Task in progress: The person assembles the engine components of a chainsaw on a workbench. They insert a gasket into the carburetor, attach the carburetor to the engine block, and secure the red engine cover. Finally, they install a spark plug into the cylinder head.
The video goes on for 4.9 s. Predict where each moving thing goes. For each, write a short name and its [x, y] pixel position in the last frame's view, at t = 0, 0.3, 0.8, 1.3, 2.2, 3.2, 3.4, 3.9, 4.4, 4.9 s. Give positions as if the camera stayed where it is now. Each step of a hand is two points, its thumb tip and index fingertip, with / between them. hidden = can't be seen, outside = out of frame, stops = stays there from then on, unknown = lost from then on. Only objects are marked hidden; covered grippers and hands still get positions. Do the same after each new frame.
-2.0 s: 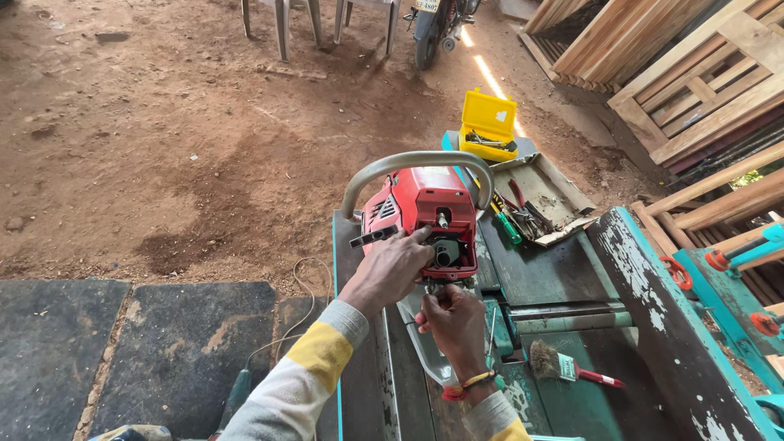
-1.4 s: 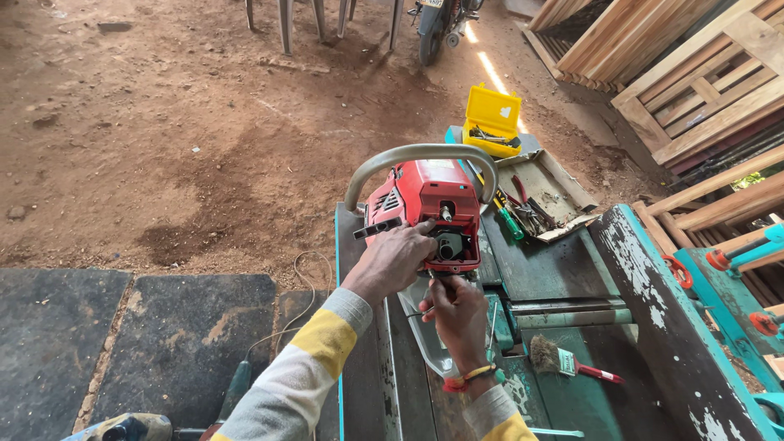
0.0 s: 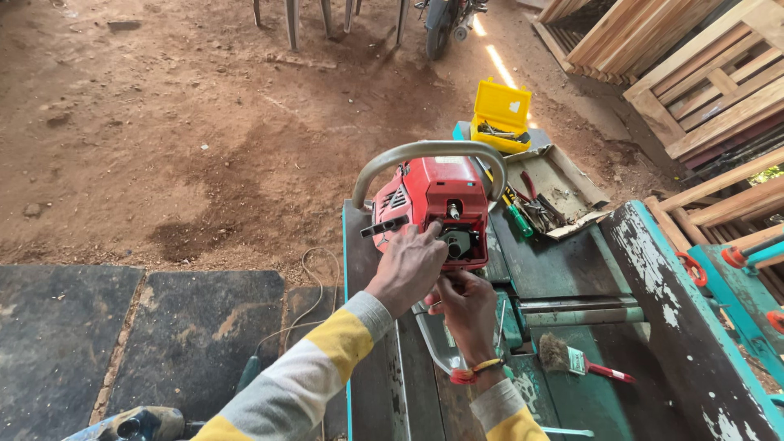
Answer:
shallow cardboard parts tray: [554, 192] [554, 192] [554, 192] [554, 192] [534, 204] [538, 214] stops
small dark flat metal plate: hidden hidden hidden hidden hidden [551, 227] [553, 228] [590, 229] [544, 234] [544, 234]
left hand: [432, 264]/[431, 258] [431, 262]/[435, 259] [448, 276]/[457, 258] [447, 250]/[445, 239] [443, 249]/[439, 233] stops
right hand: [439, 275]/[431, 285] [441, 275]/[432, 281] [451, 272]/[442, 276] [520, 253]/[517, 247] [510, 271]/[517, 271] [558, 228]/[541, 235] [562, 228]/[539, 239] [599, 231]/[587, 237] [561, 233]/[560, 235] [543, 241]/[544, 244]

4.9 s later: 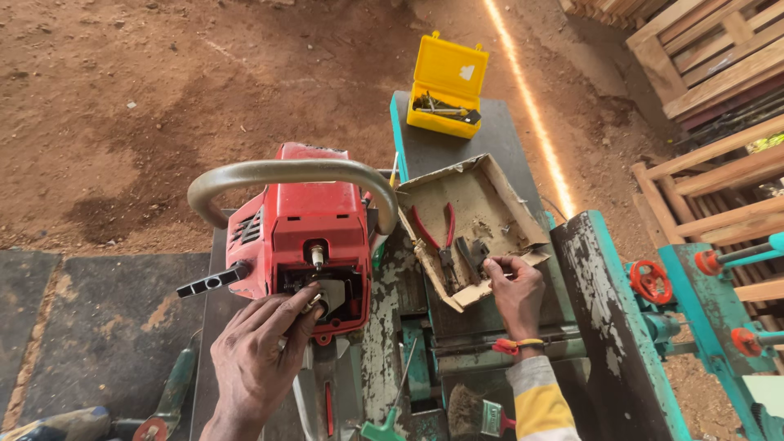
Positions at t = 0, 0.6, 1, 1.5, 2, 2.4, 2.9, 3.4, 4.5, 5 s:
small metal toggle switch: [315, 301] [319, 290] [315, 347] [336, 418] [345, 419] [341, 417] hidden hidden hidden hidden
left hand: [317, 310]/[313, 285] [319, 304]/[315, 285] [316, 366]/[319, 331] outside/[333, 409] [321, 423]/[337, 411] [322, 425]/[335, 423] [291, 354]/[291, 314] [260, 318]/[259, 276] [283, 342]/[274, 318] [311, 337]/[279, 277]
right hand: [487, 260]/[490, 261] [470, 285]/[466, 286] [451, 334]/[445, 326] [362, 411]/[364, 384] [370, 419]/[376, 393] [355, 429]/[361, 399] [391, 421]/[383, 392] [319, 349]/[332, 317] [325, 345]/[332, 319] [325, 346]/[338, 318]

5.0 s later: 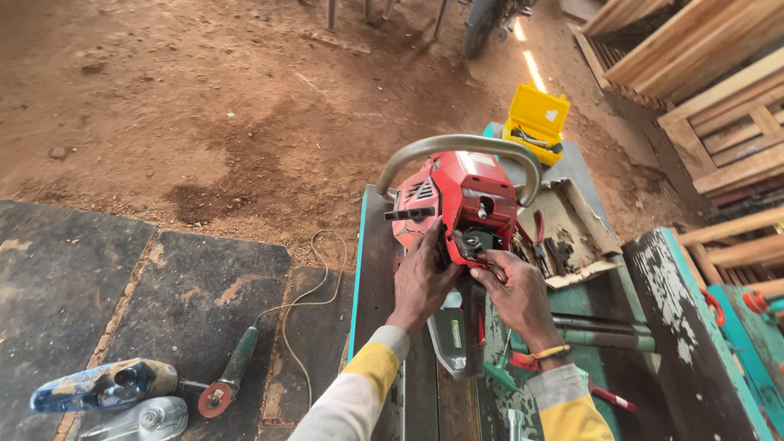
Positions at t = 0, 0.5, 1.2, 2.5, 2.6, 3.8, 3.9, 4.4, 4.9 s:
left hand: [459, 264]/[437, 219] [450, 253]/[447, 232] [422, 250]/[428, 244] [424, 245]/[428, 244] [423, 245]/[428, 244] [422, 251]/[429, 245] stops
right hand: [473, 270]/[481, 252] [475, 270]/[480, 254] [475, 272]/[478, 257] [441, 272]/[446, 266] [438, 271]/[445, 264] [425, 267]/[435, 269] [424, 268]/[435, 270] [424, 269]/[434, 269] [466, 283]/[477, 263]

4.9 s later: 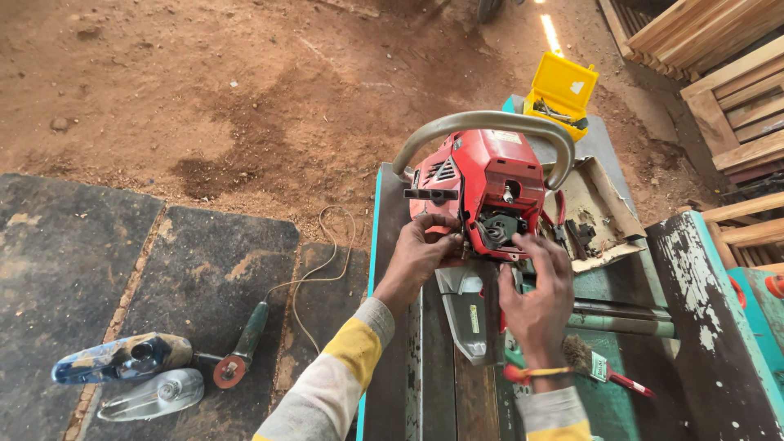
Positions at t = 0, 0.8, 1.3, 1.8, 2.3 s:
left hand: [459, 233]/[458, 227] [480, 250]/[471, 233] [486, 253]/[477, 232] [487, 256]/[484, 238] [487, 260]/[485, 244]
right hand: [505, 264]/[518, 243] [508, 248]/[515, 234] stops

